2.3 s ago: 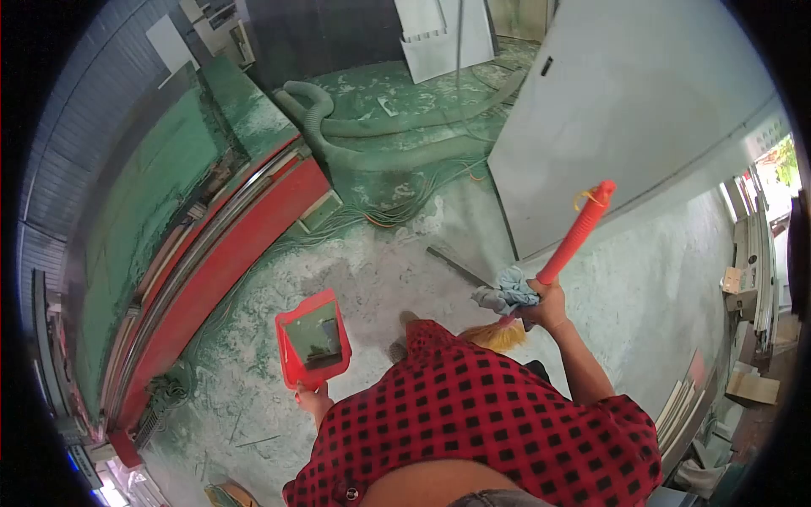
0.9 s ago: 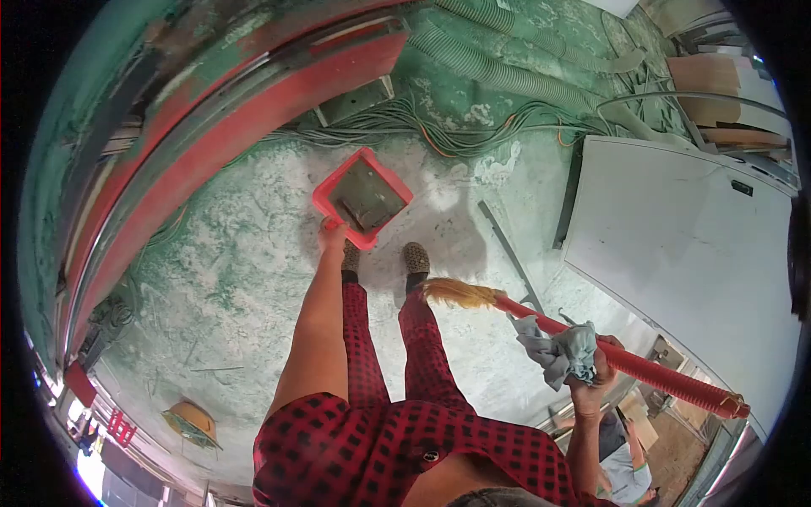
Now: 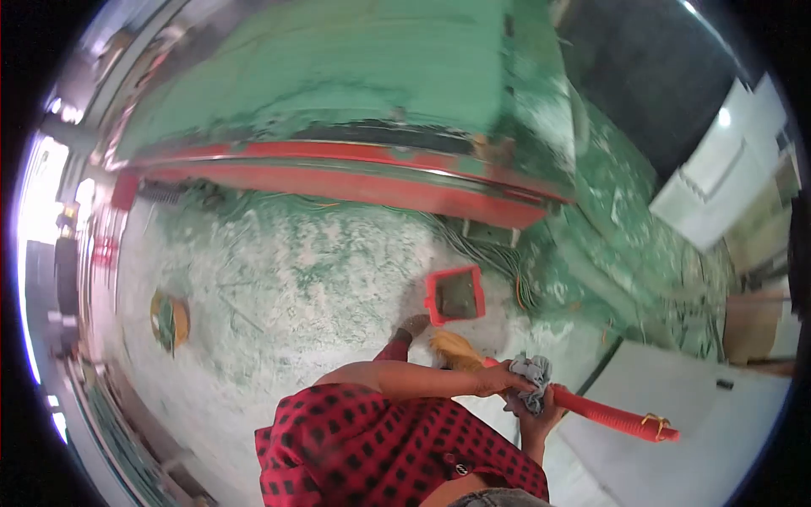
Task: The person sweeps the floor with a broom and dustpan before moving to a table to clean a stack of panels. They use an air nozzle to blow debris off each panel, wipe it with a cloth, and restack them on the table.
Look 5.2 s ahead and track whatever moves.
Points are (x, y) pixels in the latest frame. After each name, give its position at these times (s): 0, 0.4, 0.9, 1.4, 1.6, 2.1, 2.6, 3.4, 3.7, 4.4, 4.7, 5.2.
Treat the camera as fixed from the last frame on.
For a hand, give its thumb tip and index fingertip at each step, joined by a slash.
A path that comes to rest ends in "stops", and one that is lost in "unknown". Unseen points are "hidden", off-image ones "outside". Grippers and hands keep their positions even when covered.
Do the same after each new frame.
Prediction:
straw broom with red handle: (555, 395) (541, 406) (395, 394) (167, 349) (145, 339) (115, 317) (98, 353) (94, 391) (98, 413) (132, 458) (144, 472) (158, 479)
blue-grey cloth: (528, 382) (442, 379) (307, 396) (207, 404) (203, 416) (163, 419) (169, 447) (139, 443) (131, 442) (135, 455) (147, 468) (162, 479)
left hand: (530, 392)/(537, 381) (430, 372)/(442, 363) (280, 385)/(290, 380) (195, 408)/(199, 399) (194, 425)/(196, 414) (161, 432)/(161, 422) (170, 460)/(170, 453) (139, 451)/(140, 448) (130, 444)/(133, 445) (134, 454)/(136, 456) (146, 468)/(148, 470) (161, 478)/(162, 478)
right hand: (514, 399)/(539, 389) (510, 425)/(521, 399) (400, 411)/(388, 389) (194, 330)/(180, 329) (164, 323)/(154, 324) (127, 312)/(120, 314) (103, 348)/(98, 350) (98, 392)/(95, 394) (102, 415)/(99, 418) (121, 447)/(124, 451) (124, 412)/(124, 409) (122, 408)/(122, 403)

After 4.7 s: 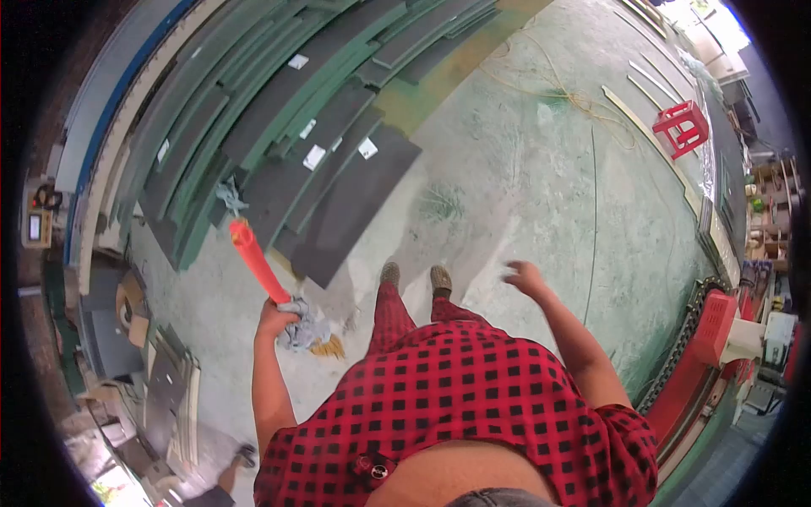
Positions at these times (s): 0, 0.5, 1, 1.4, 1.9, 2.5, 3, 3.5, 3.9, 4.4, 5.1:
straw broom with red handle: (275, 290) (258, 260) (241, 236) stops
blue-grey cloth: (302, 326) (275, 294) (269, 298) (355, 194) (420, 159) (588, 112) (629, 84) (632, 34) outside outside outside
left hand: (297, 318)/(289, 299) (267, 276)/(266, 264) (252, 278)/(250, 265) (317, 181)/(317, 165) (391, 92)/(402, 95) outside unknown
right hand: (503, 282)/(507, 268) (522, 338)/(531, 328) (443, 266)/(455, 251) (319, 171)/(339, 147) (405, 112)/(405, 104) (594, 77)/(595, 79) (631, 54)/(632, 56) (636, 13)/(635, 14) outside outside outside

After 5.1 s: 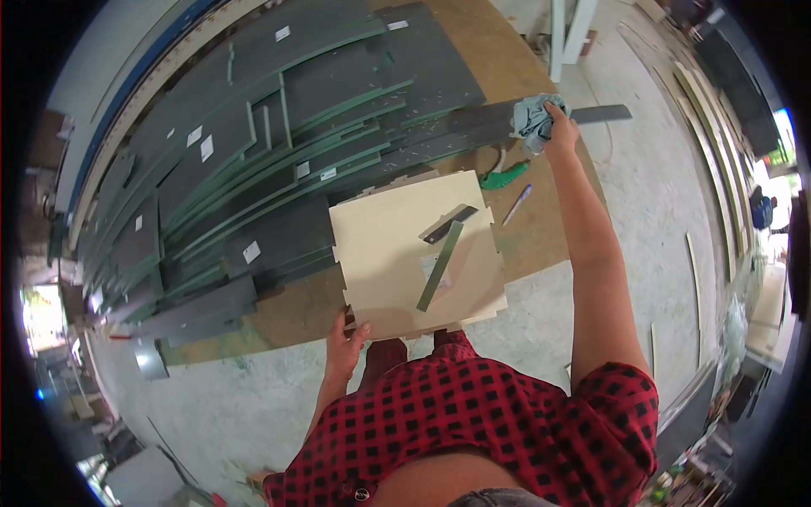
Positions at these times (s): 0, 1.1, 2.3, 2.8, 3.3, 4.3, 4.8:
blue-grey cloth: (537, 122) (492, 95) stops
beige notched panel with label: (416, 253) (411, 261) (428, 253) (421, 252) (417, 250) (408, 262) (405, 268)
green air blow gun: (502, 177) (502, 177) (502, 177) (502, 177) (497, 178) (484, 243) (427, 312)
green stick with dark metal blade: (442, 257) (444, 252) (544, 215) stops
left hand: (368, 325)/(351, 305) (360, 324)/(343, 297) (365, 311)/(361, 298) (362, 300)/(359, 294) (363, 300)/(360, 295) (368, 296)/(329, 261) (366, 298)/(327, 260)
right hand: (548, 102)/(555, 107) (413, 286)/(453, 260) (539, 239)/(549, 228) (509, 217)/(509, 212) (508, 182)/(506, 167) (487, 256)/(489, 254) (429, 321)/(427, 311)

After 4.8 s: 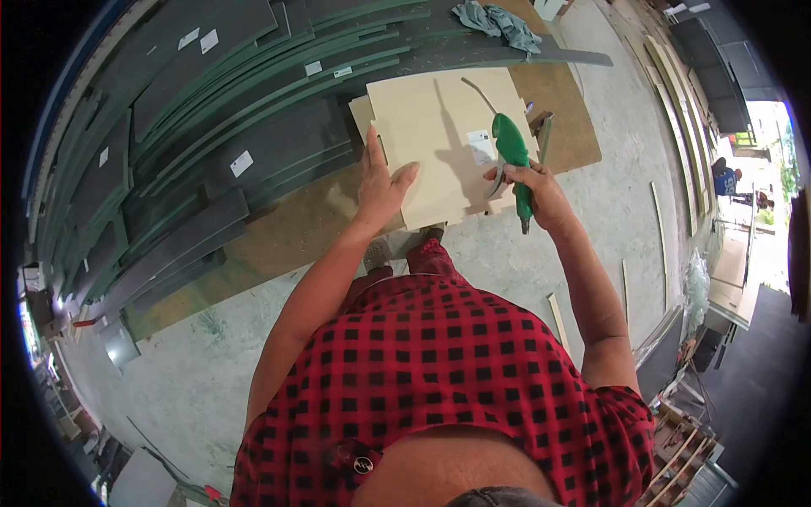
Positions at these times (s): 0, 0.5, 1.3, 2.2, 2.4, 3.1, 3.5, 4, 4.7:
green air blow gun: (513, 155) (464, 171) (473, 136) (527, 138) (522, 143) (468, 186) (477, 182) (543, 182) (540, 186)
right hand: (508, 170)/(497, 167) (454, 183)/(453, 183) (459, 145)/(459, 148) (514, 144)/(515, 145) (507, 152)/(507, 155) (459, 208)/(464, 206) (469, 206)/(471, 203) (530, 192)/(529, 193) (527, 199)/(526, 200)

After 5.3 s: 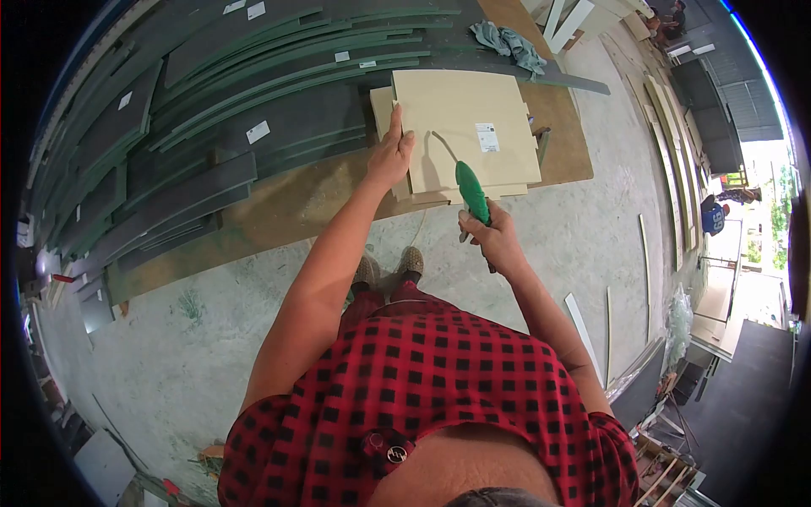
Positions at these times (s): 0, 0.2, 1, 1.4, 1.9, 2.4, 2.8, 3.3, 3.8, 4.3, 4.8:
green air blow gun: (473, 195) (469, 198) (484, 237) (485, 238) (534, 223) (534, 223) (577, 162) (549, 121) (527, 109) stops
left hand: (412, 132)/(395, 107) (412, 133)/(395, 106) (413, 133)/(395, 106) (413, 134)/(395, 106) (415, 134)/(398, 106) (416, 133)/(399, 105) (413, 135)/(391, 114) (409, 136)/(387, 120) (408, 135)/(388, 122) (408, 134)/(390, 125) (410, 135)/(395, 126)
right hand: (463, 214)/(469, 217) (457, 217)/(462, 214) (474, 258)/(480, 258) (476, 257)/(481, 256) (522, 233)/(522, 236) (521, 234)/(521, 236) (563, 173)/(563, 176) (532, 137)/(537, 136) (521, 130)/(529, 129) stops

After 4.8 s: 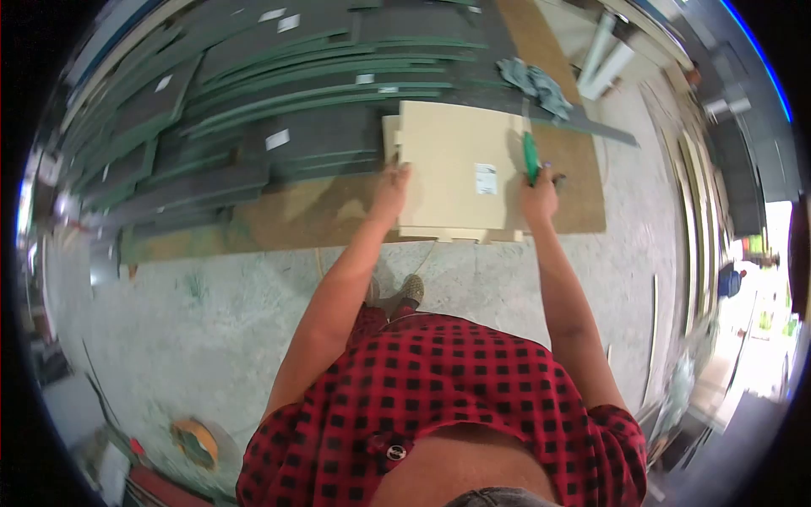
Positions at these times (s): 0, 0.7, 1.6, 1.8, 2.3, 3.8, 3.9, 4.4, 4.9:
beige notched panel with label: (461, 167) (468, 166) (485, 158) (488, 158) (489, 156) (487, 156) (487, 155) (489, 153) (485, 148)
green air blow gun: (531, 158) (529, 159) (477, 168) (480, 167) (483, 165) (481, 165) (482, 164) (485, 161) (486, 157)
green stick with dark metal blade: (552, 195) (552, 195) (561, 193) (552, 197) (554, 181) (524, 177) (523, 172) (573, 81) (548, 74)
blue pen: (544, 169) (544, 169) (544, 169) (544, 169) (538, 173) hidden hidden (579, 109) hidden
left hand: (407, 167)/(398, 156) (413, 164)/(392, 146) (477, 166)/(460, 157) (480, 164)/(464, 156) (481, 162)/(467, 153) (481, 163)/(461, 154) (482, 163)/(461, 154) (485, 153)/(458, 139) (486, 149)/(454, 138)
right hand: (526, 176)/(539, 172) (529, 182)/(540, 173) (563, 184)/(570, 178) (552, 180)/(559, 174) (548, 167)/(546, 164) (539, 182)/(537, 173) (538, 182)/(538, 170) (573, 91)/(575, 88) (550, 82)/(555, 78)

